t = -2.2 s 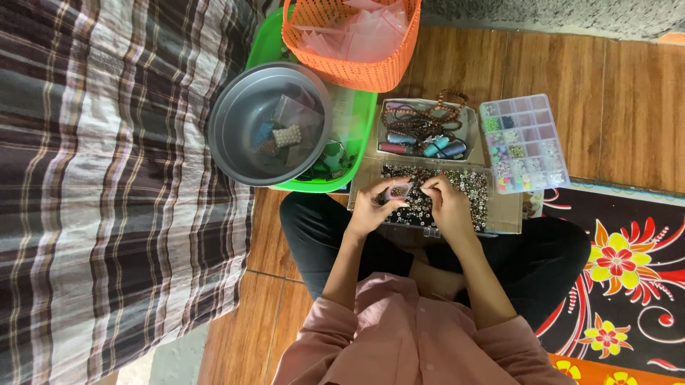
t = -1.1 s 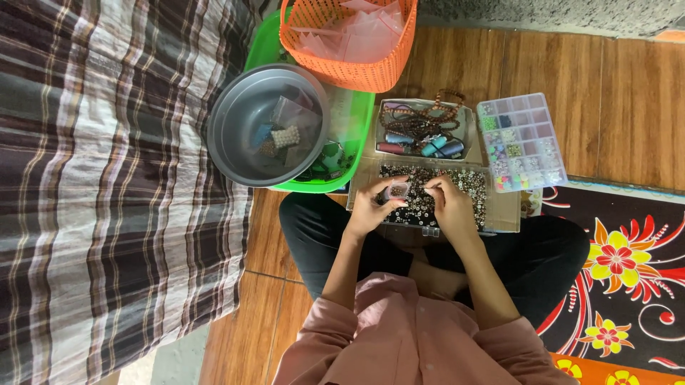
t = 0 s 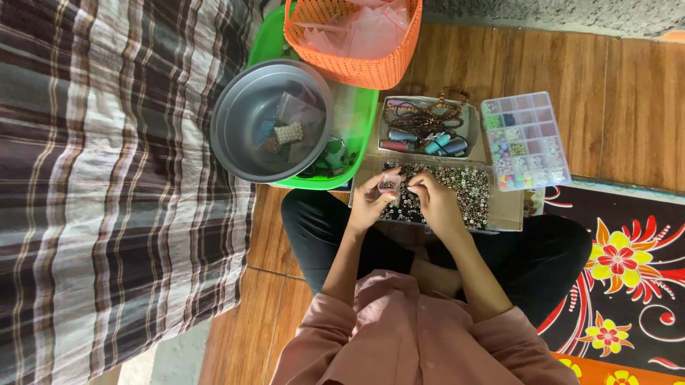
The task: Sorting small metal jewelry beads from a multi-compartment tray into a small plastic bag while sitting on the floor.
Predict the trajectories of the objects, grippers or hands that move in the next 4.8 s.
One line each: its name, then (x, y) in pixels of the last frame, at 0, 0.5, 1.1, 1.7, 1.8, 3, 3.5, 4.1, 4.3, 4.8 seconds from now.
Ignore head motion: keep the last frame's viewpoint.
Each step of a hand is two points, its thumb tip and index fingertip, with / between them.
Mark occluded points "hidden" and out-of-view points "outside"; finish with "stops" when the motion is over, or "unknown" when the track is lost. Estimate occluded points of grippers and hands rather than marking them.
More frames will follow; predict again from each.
right hand: (411, 186)/(414, 186) (417, 179)/(417, 181) (424, 172)/(423, 172) (417, 182)/(416, 182) (420, 176)/(419, 178) (425, 193)/(426, 193) (430, 188)/(429, 190) (432, 186)/(433, 188) (425, 193)/(424, 194) (432, 183)/(429, 188)

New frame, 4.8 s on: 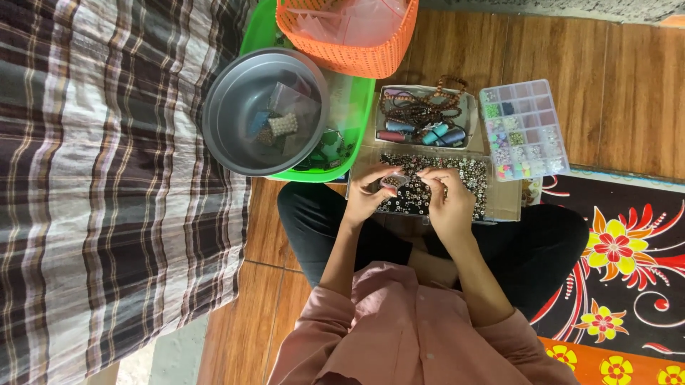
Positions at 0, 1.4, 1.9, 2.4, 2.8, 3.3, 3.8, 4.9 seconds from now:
left hand: (401, 195)/(399, 170) (402, 194)/(400, 169) (401, 196)/(399, 171) (402, 195)/(401, 169) (403, 195)/(400, 169) (390, 190)/(393, 167) (386, 187)/(390, 164) (382, 184)/(388, 163)
right hand: (429, 174)/(426, 179) (418, 189)/(420, 189) (420, 173)/(420, 173) (424, 190)/(425, 190) (429, 183)/(430, 185) (443, 153)/(445, 154) (429, 184)/(429, 179) (438, 170)/(427, 164)

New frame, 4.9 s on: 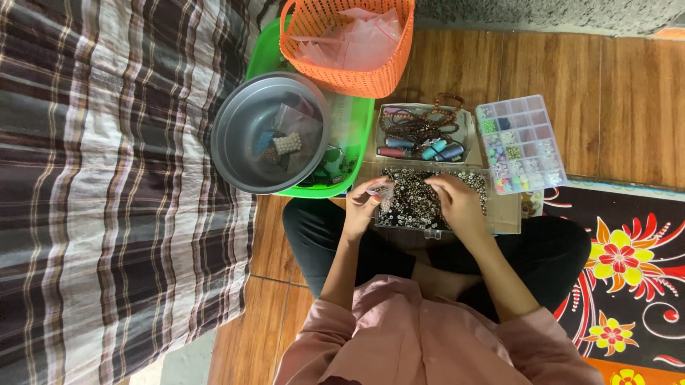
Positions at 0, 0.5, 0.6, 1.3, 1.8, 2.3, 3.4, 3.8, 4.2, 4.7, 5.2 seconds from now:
small clear plastic bag of metal beads: (383, 195) (381, 196) (381, 195) (369, 195) (372, 192) stops
left hand: (382, 200)/(388, 179) (377, 198)/(385, 177) (377, 198)/(384, 177) (351, 195)/(367, 173) (371, 193)/(374, 174) (370, 191)/(377, 177) (370, 193)/(377, 177) (371, 192)/(377, 174) stops
right hand: (436, 185)/(425, 179) (410, 208)/(398, 206) (417, 219)/(408, 216) (412, 213)/(402, 209) (396, 170)/(401, 167) stops

